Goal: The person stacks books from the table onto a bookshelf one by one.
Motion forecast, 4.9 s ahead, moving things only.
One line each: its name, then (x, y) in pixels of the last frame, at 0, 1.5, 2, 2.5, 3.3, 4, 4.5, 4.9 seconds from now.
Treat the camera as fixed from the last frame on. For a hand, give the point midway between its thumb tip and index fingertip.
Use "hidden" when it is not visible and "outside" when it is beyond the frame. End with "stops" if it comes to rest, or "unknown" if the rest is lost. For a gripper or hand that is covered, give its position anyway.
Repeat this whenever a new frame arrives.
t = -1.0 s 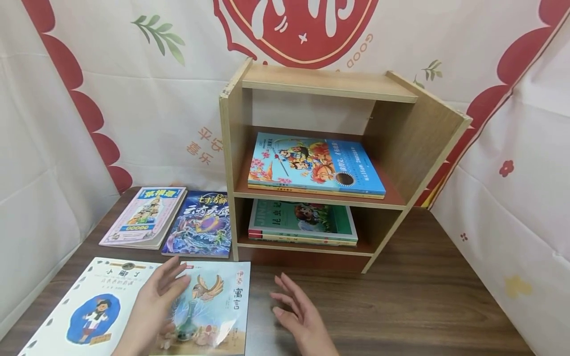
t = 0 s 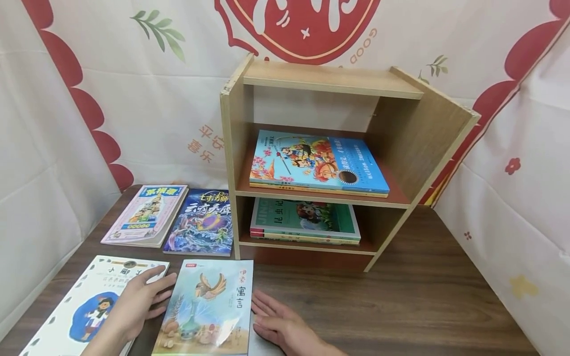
light blue book with bird illustration: (207, 316) (217, 330) (234, 307) (242, 300) (258, 300) (273, 288) (293, 272) (307, 251)
left hand: (179, 268) (204, 278) (193, 266) (188, 268) (198, 286) (213, 298) (225, 290) (242, 268)
right hand: (264, 305) (278, 308) (301, 319) (324, 325) (341, 320) (363, 310) (377, 304) (393, 283)

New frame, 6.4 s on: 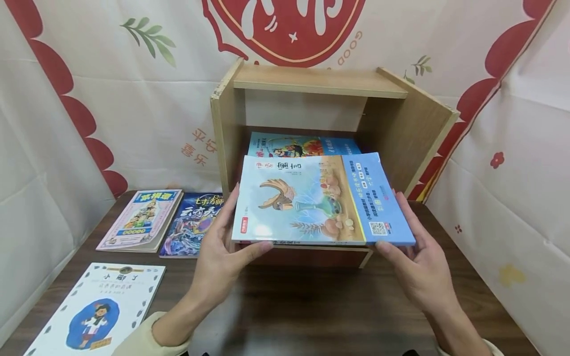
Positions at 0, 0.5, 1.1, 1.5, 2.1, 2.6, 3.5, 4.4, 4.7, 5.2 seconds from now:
light blue book with bird illustration: (317, 196) (313, 187) (311, 184) (311, 178) (310, 173) (311, 171) (311, 167) (309, 160) stops
left hand: (263, 211) (260, 199) (260, 197) (262, 193) (251, 189) (251, 189) (251, 199) (256, 192) (258, 190) (256, 187)
right hand: (396, 218) (389, 207) (388, 205) (388, 202) (391, 200) (391, 204) (391, 214) (387, 207) (385, 204) (384, 202)

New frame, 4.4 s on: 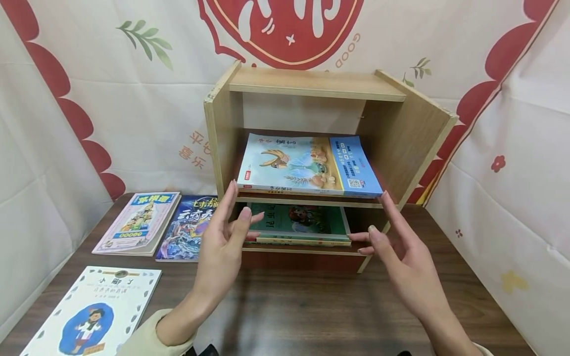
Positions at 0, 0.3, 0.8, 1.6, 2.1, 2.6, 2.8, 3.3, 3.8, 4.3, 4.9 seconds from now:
left hand: (251, 194) (253, 192) (251, 189) (239, 192) (185, 214) (160, 222) (159, 226) (168, 232) (176, 239) (185, 244) (189, 244)
right hand: (385, 210) (382, 207) (382, 205) (384, 214) (307, 242) (257, 254) (244, 256) (220, 258) (217, 255) (213, 257) (208, 261)

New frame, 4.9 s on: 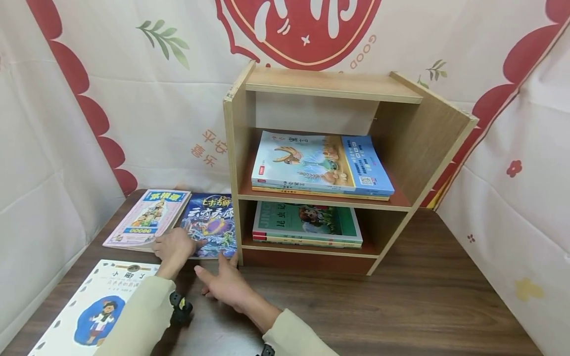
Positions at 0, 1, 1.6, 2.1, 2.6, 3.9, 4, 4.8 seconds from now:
dark blue fantasy book: (208, 224) (186, 219) (184, 239) (183, 260) (198, 274) (254, 282) (260, 279) (307, 268)
left hand: (199, 241) (177, 241) (177, 266) (161, 252) (147, 265) (200, 292) (207, 290) (256, 280)
right hand: (219, 258) (219, 261) (210, 262) (219, 266) (250, 267) (326, 302) (330, 302) (363, 289)

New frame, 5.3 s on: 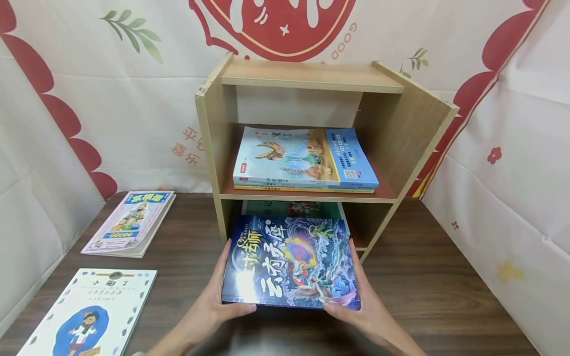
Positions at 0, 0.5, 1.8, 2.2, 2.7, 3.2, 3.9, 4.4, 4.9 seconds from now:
dark blue fantasy book: (291, 258) (292, 248) (290, 230) (289, 226) (289, 223) (287, 219) (287, 215) (289, 212) (290, 212)
left hand: (252, 269) (255, 261) (253, 246) (252, 247) (251, 249) (251, 249) (249, 248) (253, 244) (254, 242)
right hand: (349, 269) (347, 264) (348, 251) (350, 248) (351, 249) (348, 252) (345, 250) (344, 244) (345, 242)

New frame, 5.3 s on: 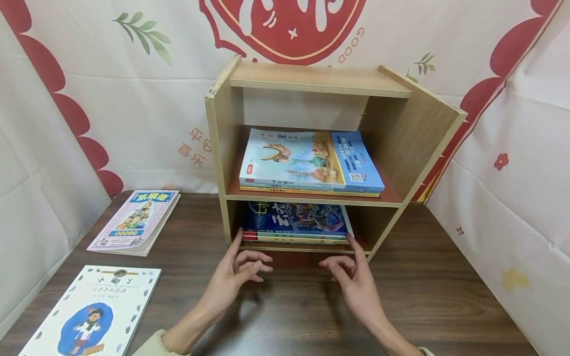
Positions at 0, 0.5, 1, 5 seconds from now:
white book with child in blue oval: (85, 325) (85, 325) (85, 325) (105, 314)
left hand: (259, 242) (257, 242) (234, 257) unknown
right hand: (349, 244) (348, 246) (302, 266) (161, 344)

